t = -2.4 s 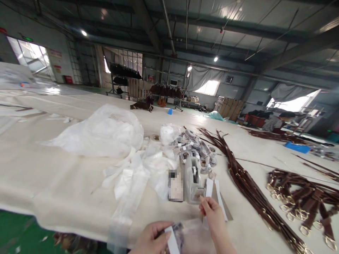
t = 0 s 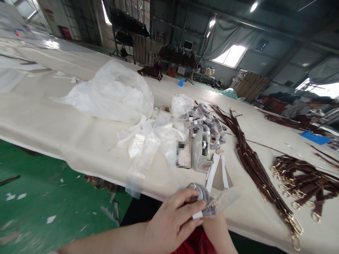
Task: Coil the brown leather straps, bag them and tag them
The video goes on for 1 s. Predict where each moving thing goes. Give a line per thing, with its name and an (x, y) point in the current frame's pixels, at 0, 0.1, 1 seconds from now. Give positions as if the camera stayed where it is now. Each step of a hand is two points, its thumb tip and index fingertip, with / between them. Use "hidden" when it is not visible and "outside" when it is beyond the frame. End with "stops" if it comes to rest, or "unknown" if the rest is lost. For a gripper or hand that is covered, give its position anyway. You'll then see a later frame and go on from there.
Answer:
coiled brown strap in clear plastic bag: (204, 201) (201, 200) (193, 219)
white paper tag: (198, 214) (195, 212) (190, 224)
left hand: (197, 220)/(204, 204) (194, 217)/(201, 203) (192, 233)/(194, 224)

